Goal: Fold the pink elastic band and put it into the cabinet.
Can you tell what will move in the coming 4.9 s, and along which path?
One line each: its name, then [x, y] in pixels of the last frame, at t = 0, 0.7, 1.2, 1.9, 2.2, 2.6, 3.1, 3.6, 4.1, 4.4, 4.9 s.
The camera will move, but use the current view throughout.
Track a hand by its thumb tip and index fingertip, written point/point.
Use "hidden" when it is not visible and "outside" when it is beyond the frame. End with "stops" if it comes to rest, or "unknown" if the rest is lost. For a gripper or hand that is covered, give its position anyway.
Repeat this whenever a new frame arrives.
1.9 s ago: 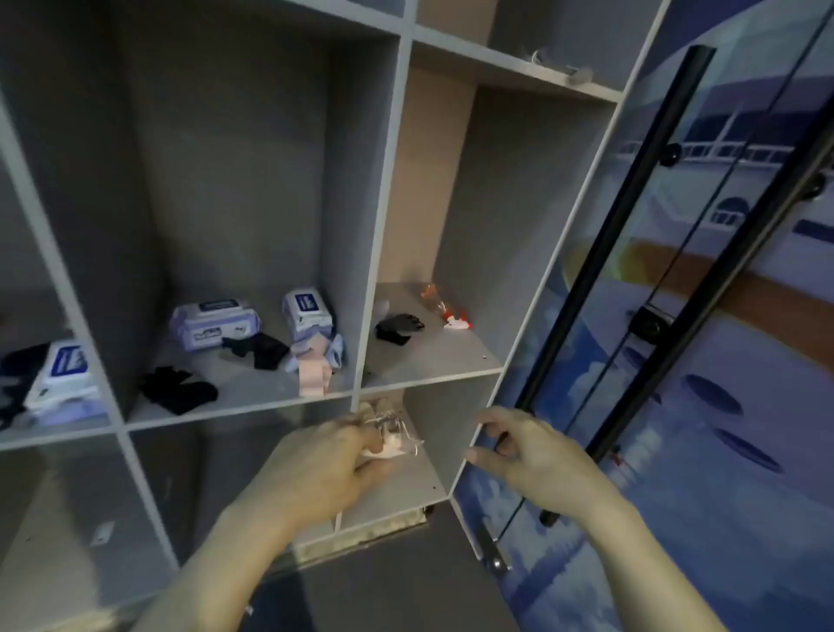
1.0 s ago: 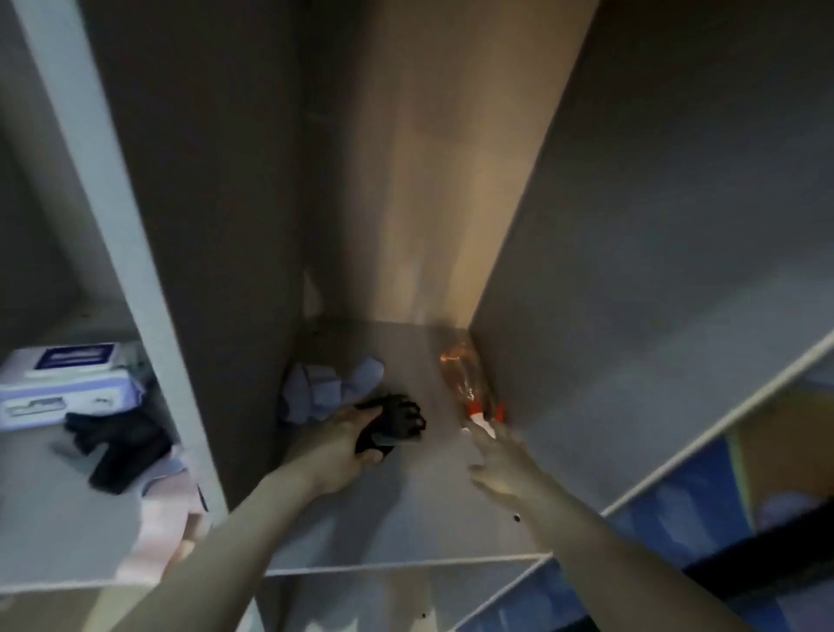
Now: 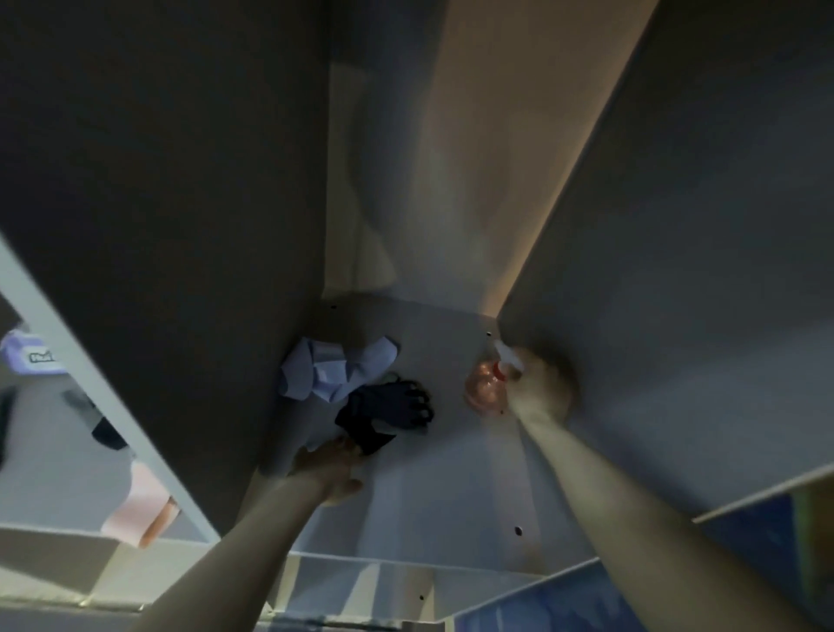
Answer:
orange spray bottle with white and red nozzle: [490, 384] [486, 392] [467, 420] hidden hidden hidden hidden hidden hidden hidden hidden
left hand: [363, 479]/[368, 440] [351, 470]/[373, 443] [356, 392]/[359, 344] unknown
right hand: [507, 363]/[501, 346] [507, 353]/[505, 346] [410, 396]/[405, 313] unknown

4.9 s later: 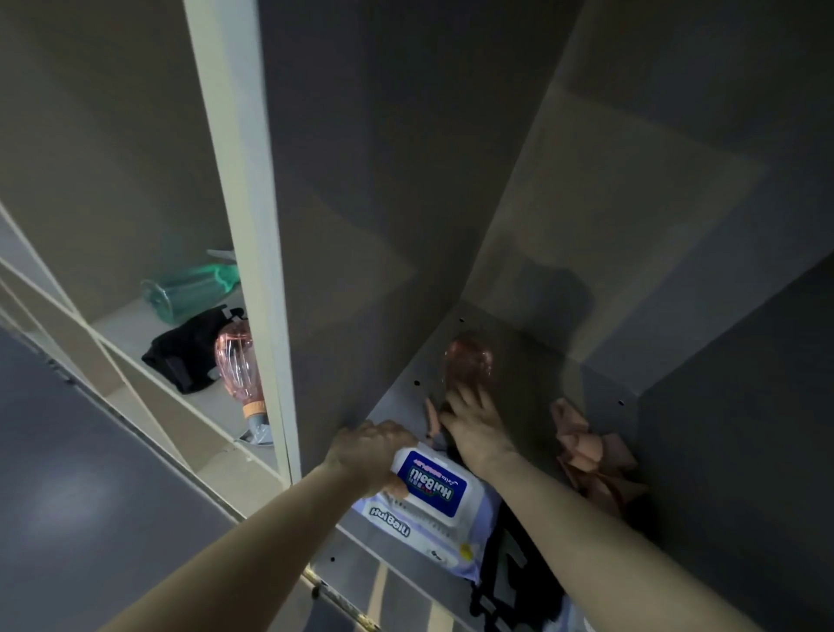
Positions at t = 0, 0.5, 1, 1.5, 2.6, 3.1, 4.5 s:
pink spray bottle with grey nozzle: [465, 371] [472, 368] [476, 396] [470, 401] stops
pink ribbed spray bottle with grey nozzle: [242, 369] [242, 369] [242, 369] [242, 369] [242, 369] [242, 369] [237, 324]
green spray bottle: [193, 289] [193, 289] [193, 289] [193, 289] [193, 289] [182, 279] [229, 289]
left hand: [403, 484]/[417, 433] [403, 488]/[416, 436] [403, 487]/[414, 435] [448, 458]/[453, 389] [74, 336]/[83, 293] [95, 298]/[122, 256] [184, 296]/[199, 262]
right hand: [451, 433]/[437, 397] [464, 417]/[460, 396] [489, 359]/[483, 362] [500, 428]/[511, 376] [124, 401]/[137, 352] [209, 394]/[277, 353] [256, 294]/[274, 279]

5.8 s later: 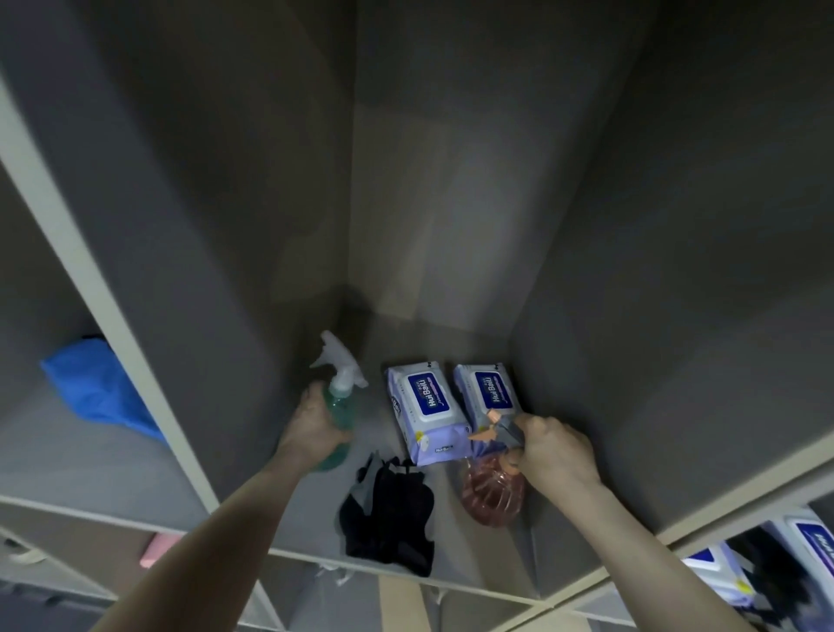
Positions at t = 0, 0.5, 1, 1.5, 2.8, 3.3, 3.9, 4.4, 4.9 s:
pink ribbed spray bottle with grey nozzle: [494, 480] [496, 482] [497, 503] stops
green spray bottle: [335, 414] [328, 423] [340, 434] stops
pink elastic band bundle: [717, 448] [717, 448] [717, 448] [717, 448] [717, 448] [717, 448] [717, 448] [720, 442] outside
left hand: [352, 435]/[331, 395] [344, 443]/[320, 417] [447, 461]/[461, 438] outside outside [765, 556]/[749, 535] [711, 545]/[716, 521] [723, 540]/[716, 519] outside
right hand: [503, 451]/[510, 425] [503, 451]/[519, 415] [568, 526]/[535, 459] outside outside [826, 545]/[797, 505] [702, 476]/[683, 452] [725, 428]/[727, 439] outside

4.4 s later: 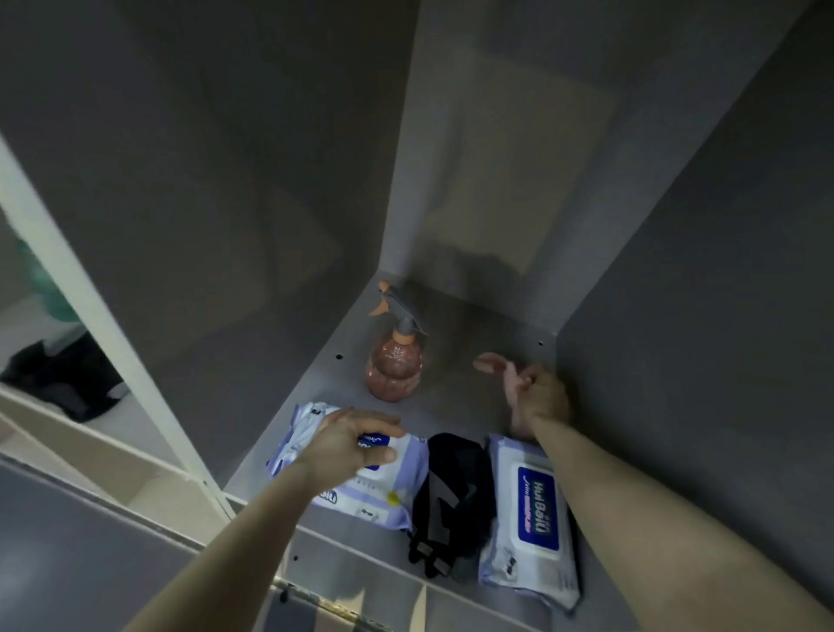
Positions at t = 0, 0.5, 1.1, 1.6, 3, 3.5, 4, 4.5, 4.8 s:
pink elastic band bundle: [512, 384] [514, 369] outside outside outside outside outside outside outside
left hand: [402, 457]/[410, 437] [538, 412]/[518, 310] outside outside [519, 623]/outside unknown
right hand: [511, 367]/[516, 381] [526, 334]/[540, 322] outside unknown

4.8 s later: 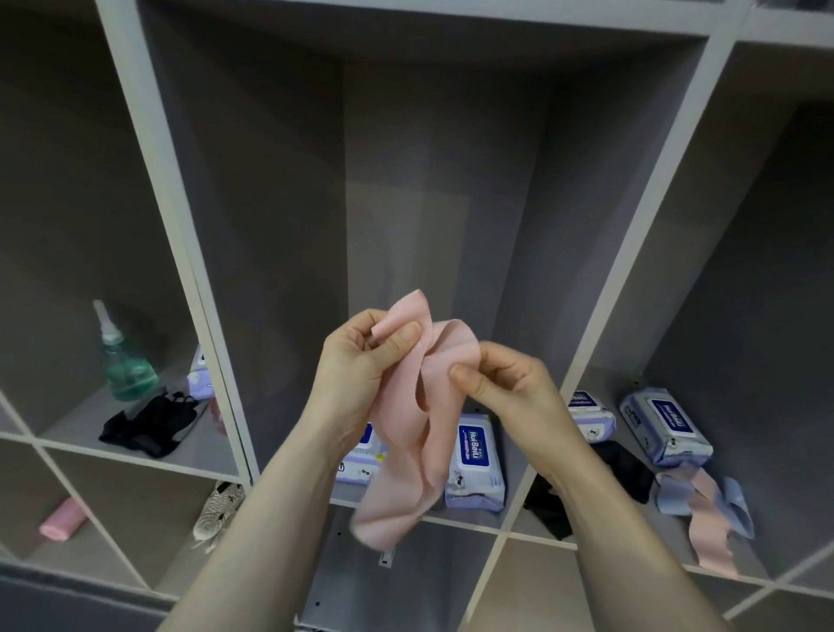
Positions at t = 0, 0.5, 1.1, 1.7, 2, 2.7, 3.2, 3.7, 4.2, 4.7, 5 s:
pink elastic band bundle: [417, 407] [456, 403] [421, 426] [431, 422] [431, 407] [465, 369] [443, 410] [614, 320] [534, 403] [466, 439] [468, 419]
left hand: [418, 328]/[414, 331] [376, 320]/[386, 325] [297, 272]/[303, 277] [441, 332]/[444, 341] [442, 319]/[435, 333] [441, 399]/[430, 396] [453, 303]/[452, 316] [270, 290]/[280, 311] [394, 304]/[396, 321] [487, 329]/[495, 345] [506, 316]/[507, 332]
right hand: [446, 370]/[436, 365] [532, 309]/[524, 329] [582, 304]/[571, 308] [464, 337]/[444, 313] [459, 329]/[436, 329] [526, 263]/[526, 245] [483, 297]/[461, 299] [662, 277]/[710, 242] [545, 310]/[538, 296] [493, 344]/[470, 328] [510, 356]/[515, 329]

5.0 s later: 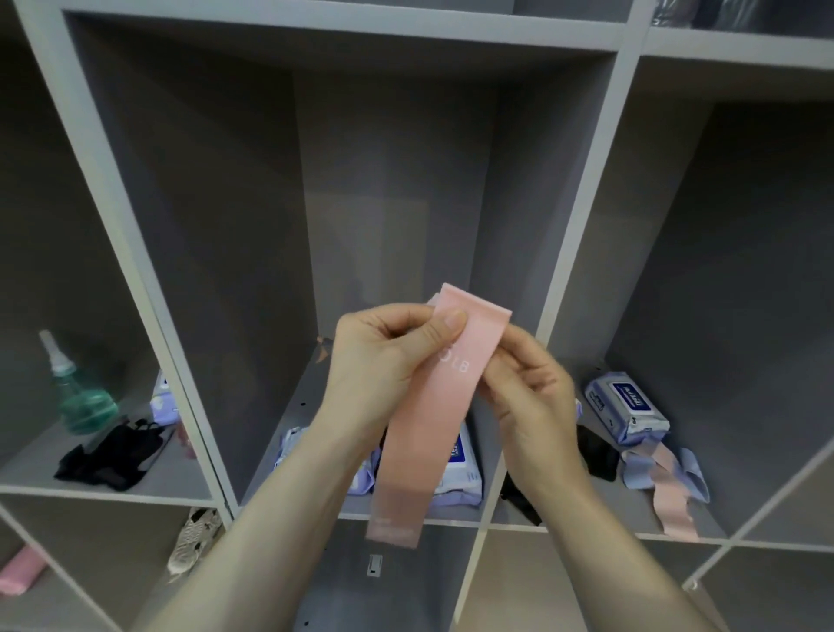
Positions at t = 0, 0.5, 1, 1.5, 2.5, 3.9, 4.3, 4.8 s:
pink elastic band bundle: [430, 414] [371, 353] [292, 355] [384, 409] [399, 421] [340, 403] [396, 413] [407, 417]
left hand: [458, 314]/[461, 329] [374, 203]/[373, 216] [261, 267]/[264, 281] [373, 357]/[377, 370] [401, 348]/[409, 342] [339, 307]/[344, 304] [391, 310]/[394, 306] [411, 321]/[401, 291]
right hand: [464, 351]/[467, 326] [393, 443]/[382, 438] [450, 333]/[427, 357] [403, 346]/[391, 313] [414, 337]/[379, 340] [433, 300]/[407, 291] [428, 308]/[393, 297] [418, 315]/[400, 317]

